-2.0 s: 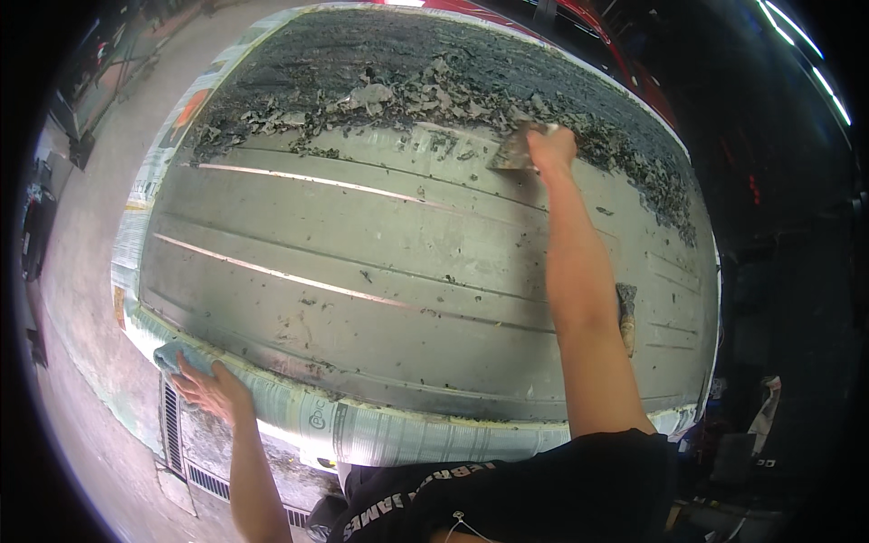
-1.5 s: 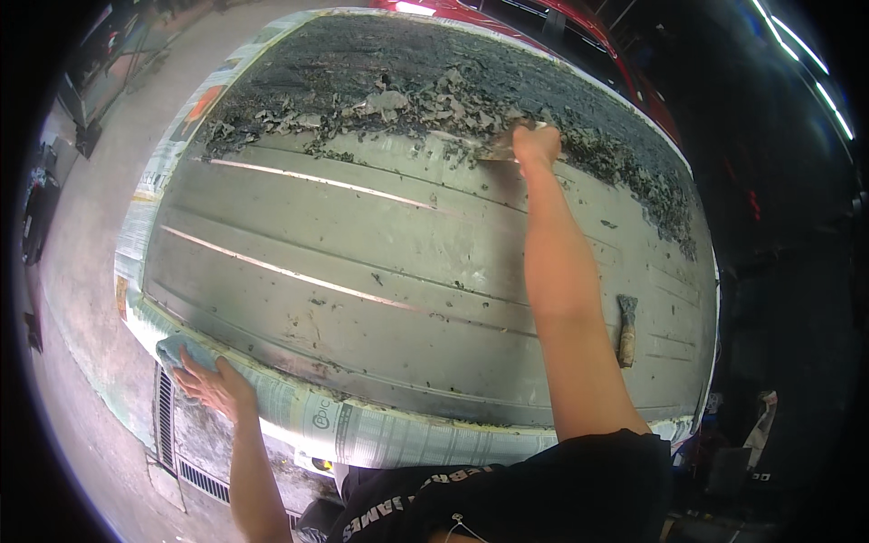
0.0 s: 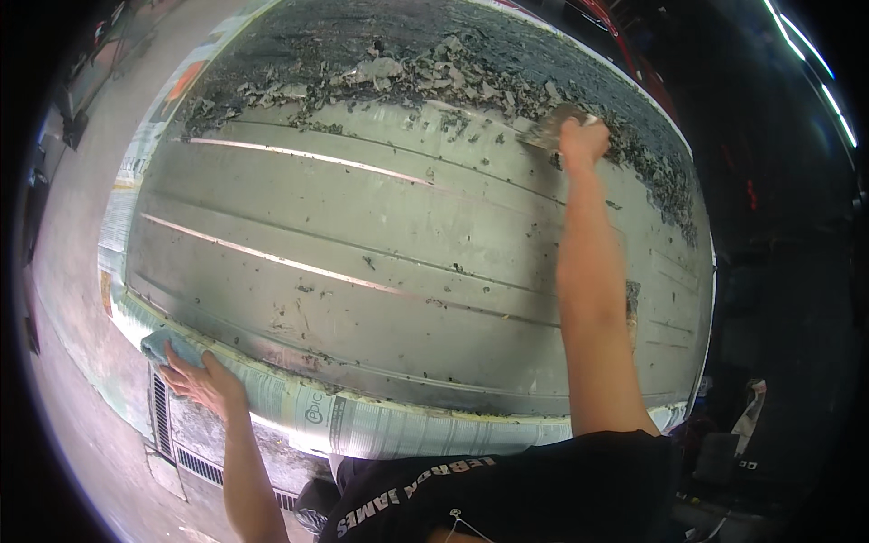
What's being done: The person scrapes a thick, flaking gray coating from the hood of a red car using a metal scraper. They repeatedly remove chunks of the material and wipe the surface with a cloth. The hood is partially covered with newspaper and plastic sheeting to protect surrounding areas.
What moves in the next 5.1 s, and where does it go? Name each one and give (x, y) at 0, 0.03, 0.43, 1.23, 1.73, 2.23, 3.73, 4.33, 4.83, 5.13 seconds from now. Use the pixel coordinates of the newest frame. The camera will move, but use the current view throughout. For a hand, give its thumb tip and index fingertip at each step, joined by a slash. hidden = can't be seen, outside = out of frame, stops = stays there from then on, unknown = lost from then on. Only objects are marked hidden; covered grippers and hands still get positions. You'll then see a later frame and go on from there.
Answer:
wide metal scraper: (554, 128) (545, 126) (584, 74) (498, 143) (468, 63) (410, 105) (444, 112) (428, 85) (473, 90) (471, 110)
right hand: (566, 116)/(572, 120) (562, 116)/(569, 120) (589, 69)/(596, 70) (511, 159)/(488, 141) (485, 69)/(479, 53) (424, 117)/(416, 111) (462, 128)/(446, 117) (451, 106)/(429, 90) (497, 111)/(475, 91) (501, 127)/(482, 113)

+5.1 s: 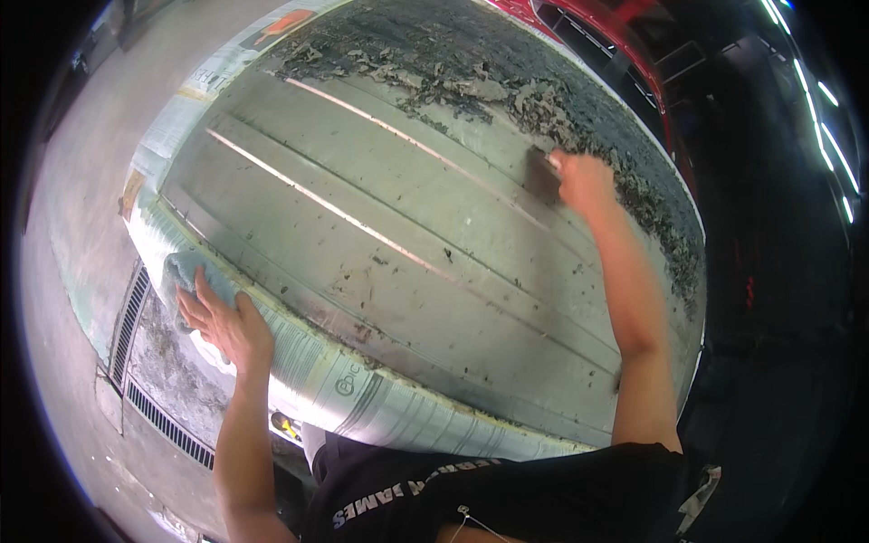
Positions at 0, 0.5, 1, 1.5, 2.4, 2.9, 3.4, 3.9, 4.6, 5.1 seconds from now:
wide metal scraper: (551, 156) (550, 155) (557, 152) (569, 121) (664, 167) (610, 197) (555, 180) (549, 189) (516, 215) (524, 229)
gray-blue cloth: (190, 282) (192, 281) (193, 278) (190, 280) (186, 285) (188, 285) (202, 264) (201, 267) (193, 293) (188, 284)
left hand: (233, 296)/(196, 265) (234, 296)/(195, 265) (233, 294)/(195, 263) (232, 300)/(194, 268) (249, 284)/(209, 262) (251, 271)/(215, 250) (263, 253)/(227, 229) (261, 255)/(226, 233) (249, 278)/(215, 258) (242, 279)/(203, 256)
right hand: (572, 179)/(559, 162) (568, 177)/(555, 162) (574, 170)/(561, 154) (573, 142)/(570, 121) (664, 173)/(671, 178) (633, 192)/(621, 188) (567, 184)/(556, 186) (542, 196)/(549, 185) (506, 234)/(520, 221) (518, 246)/(524, 237)

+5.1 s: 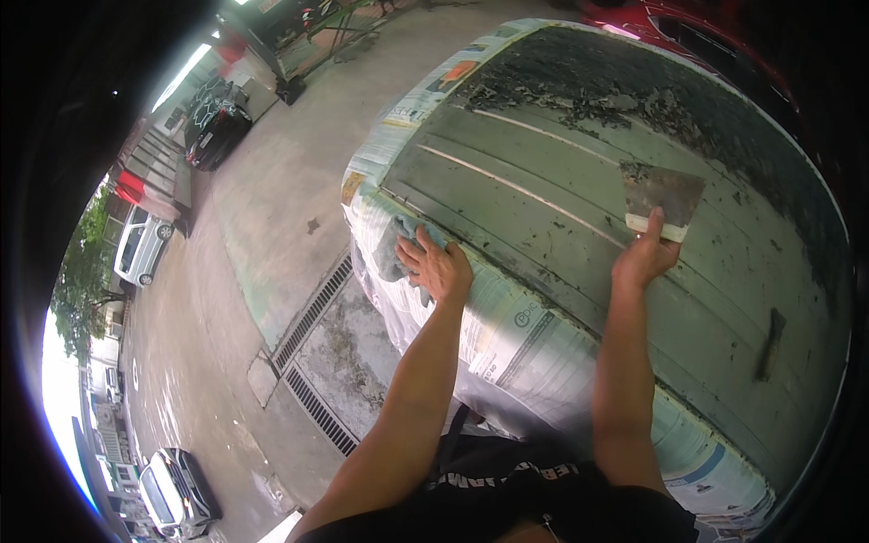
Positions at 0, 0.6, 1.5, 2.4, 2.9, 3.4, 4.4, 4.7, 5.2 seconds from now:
wide metal scraper: (661, 198) (656, 207) (676, 216) (648, 208) (647, 210) (655, 213) (504, 79) (502, 107) (481, 117)
gray-blue cloth: (402, 246) (395, 231) (368, 204) (368, 209) (372, 211) (377, 214) (377, 226) stops
left hand: (449, 248)/(418, 227) (418, 251)/(402, 225) (388, 206)/(372, 202) (397, 208)/(379, 200) (401, 213)/(383, 203) (409, 230)/(383, 210) (414, 249)/(393, 220) stops
right hand: (657, 210)/(664, 208) (650, 219)/(659, 216) (663, 227)/(678, 229) (639, 223)/(648, 223) (644, 232)/(649, 227) (658, 228)/(660, 215) (517, 91)/(515, 83) (514, 109)/(501, 106) (501, 117)/(482, 113)

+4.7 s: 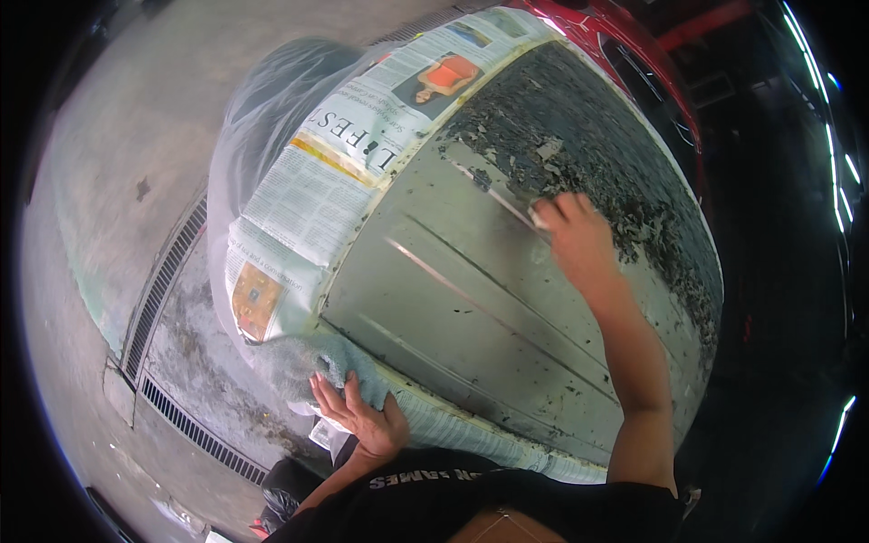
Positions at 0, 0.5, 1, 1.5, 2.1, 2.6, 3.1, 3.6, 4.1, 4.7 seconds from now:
wide metal scraper: (538, 210) (495, 205) (511, 202) (494, 219) (480, 185) (522, 223) (540, 187) (520, 145) (471, 143) (578, 144)
right hand: (556, 224)/(540, 209) (529, 222)/(502, 202) (532, 228)/(513, 199) (517, 237)/(502, 211) (500, 209)/(489, 184) (532, 241)/(524, 226) (556, 208)/(549, 196) (536, 158)/(535, 147) (490, 152)/(488, 143) (587, 165)/(589, 151)

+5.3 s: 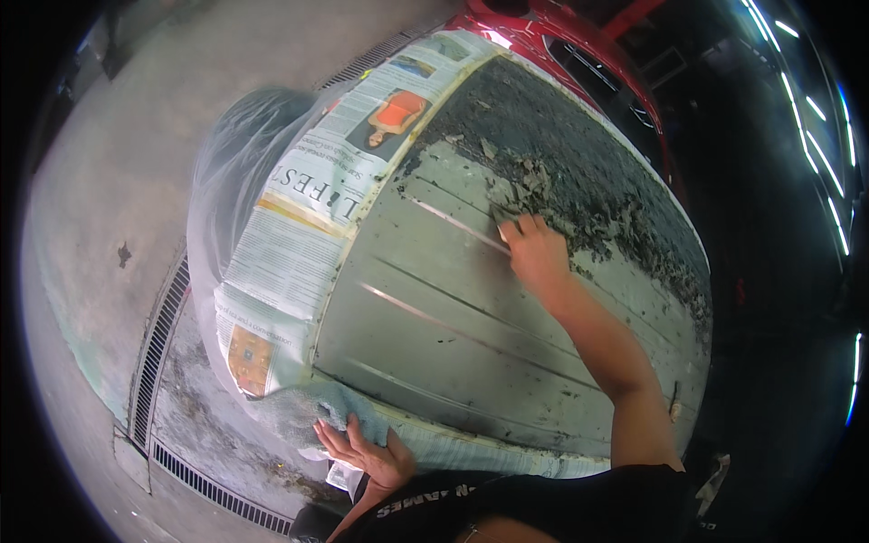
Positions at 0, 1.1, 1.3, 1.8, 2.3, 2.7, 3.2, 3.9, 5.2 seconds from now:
wide metal scraper: (505, 220) (477, 183) (456, 169) (487, 169) (439, 180) (424, 173) (425, 177) (427, 158) (427, 144)
left hand: (378, 435)/(346, 416) (378, 443)/(345, 424) (378, 439)/(346, 421) (378, 438)/(346, 417) (381, 439)/(350, 419) (386, 438)/(356, 421) (390, 441)/(360, 423) stops
right hand: (517, 241)/(509, 233) (495, 202)/(488, 191) (475, 190)/(468, 178) (502, 191)/(491, 179) (460, 196)/(453, 185) (441, 189)/(432, 180) (437, 192)/(431, 186) (437, 178)/(431, 171) (447, 157)/(435, 143)

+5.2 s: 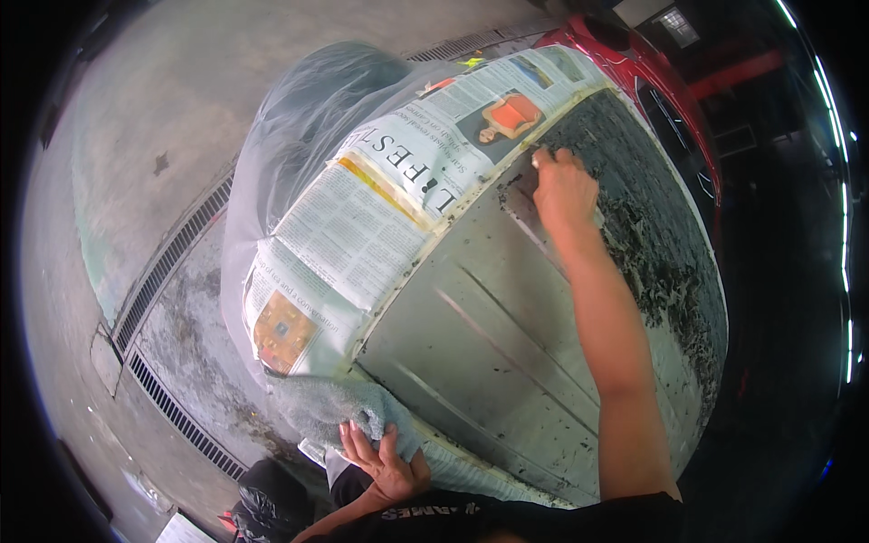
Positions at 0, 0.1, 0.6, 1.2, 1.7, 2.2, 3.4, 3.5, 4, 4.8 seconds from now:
wide metal scraper: (536, 157) (553, 150) (551, 145) (553, 143) (555, 141) (553, 145) (568, 132) (574, 128) (565, 130) (573, 124)
right hand: (552, 179)/(545, 160) (565, 176)/(560, 156) (563, 162)/(557, 149) (566, 163)/(563, 145) (567, 163)/(562, 138) (567, 160)/(559, 141) (579, 147)/(572, 127) (583, 144)/(576, 126) (574, 141)/(568, 131) (581, 142)/(577, 123)

